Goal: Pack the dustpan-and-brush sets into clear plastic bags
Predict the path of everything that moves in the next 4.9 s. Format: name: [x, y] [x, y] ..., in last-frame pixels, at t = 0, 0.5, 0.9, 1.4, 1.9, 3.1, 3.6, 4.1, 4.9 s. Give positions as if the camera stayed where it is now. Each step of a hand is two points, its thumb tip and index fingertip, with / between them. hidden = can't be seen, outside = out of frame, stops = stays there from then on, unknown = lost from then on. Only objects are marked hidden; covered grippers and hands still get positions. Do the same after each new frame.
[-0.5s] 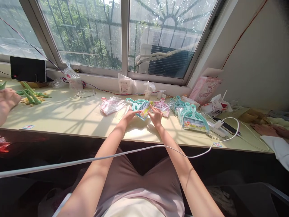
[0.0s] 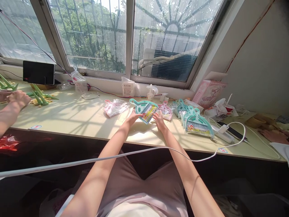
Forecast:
teal dustpan-and-brush set: [145, 110] [149, 110] [148, 110] [148, 111] hidden [150, 107] stops
clear plastic bag: [119, 107] [119, 107] [120, 106] [126, 105] [130, 105] [140, 104] [146, 106] stops
left hand: [145, 114]/[142, 106] [138, 109]/[134, 101] [119, 110]/[118, 106] [127, 109]/[129, 109] [125, 106]/[126, 106] [131, 105]/[124, 99] [148, 116]/[148, 112] [149, 115]/[143, 103] [149, 113]/[137, 104]

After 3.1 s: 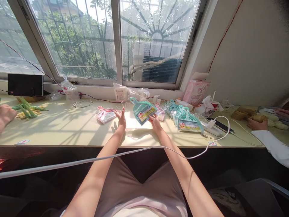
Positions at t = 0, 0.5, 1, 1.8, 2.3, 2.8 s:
clear plastic bag: [132, 108] [138, 110] [138, 110] [140, 110] [142, 111] [144, 112]
left hand: [125, 110]/[117, 105] [141, 119]/[141, 116] [142, 118]/[136, 108] [142, 116]/[130, 109] unknown

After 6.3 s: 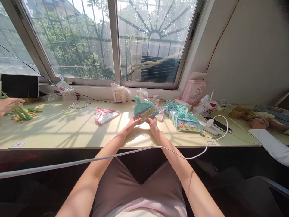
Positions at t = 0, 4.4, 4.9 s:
teal dustpan-and-brush set: [145, 110] [145, 110] [138, 114]
clear plastic bag: [145, 110] [145, 111] [138, 115]
left hand: [144, 118]/[143, 115] [140, 116]/[139, 114] [134, 123]/[132, 119]
right hand: [146, 115]/[148, 112] [153, 114]/[153, 111] [148, 116]/[148, 114]

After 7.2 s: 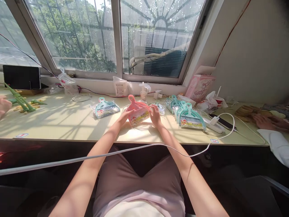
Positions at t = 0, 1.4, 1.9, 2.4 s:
pink dustpan-and-brush set: [137, 112] [137, 112] [146, 105] [136, 107]
clear plastic bag: [137, 113] [132, 110] [118, 101] [115, 104]
colorful label card: [140, 118] [144, 116] [149, 110] [161, 108]
right hand: [150, 111]/[148, 109] [145, 113]/[146, 109] [150, 107]/[152, 105] [166, 103]/[165, 110]

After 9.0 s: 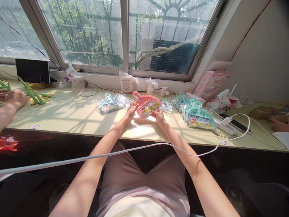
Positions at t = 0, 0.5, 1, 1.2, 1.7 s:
pink dustpan-and-brush set: [147, 105] [153, 104] [152, 106] [150, 108] [148, 112]
clear plastic bag: [122, 101] [128, 104] [126, 102] stops
left hand: [138, 105]/[136, 99] [135, 113]/[137, 111] [130, 112]/[133, 112] [132, 111]/[131, 109] [129, 112]/[128, 111]
right hand: [149, 109]/[152, 107] [155, 109]/[156, 107] [155, 108]/[157, 108] [154, 109]/[154, 109] [154, 112]/[153, 111]

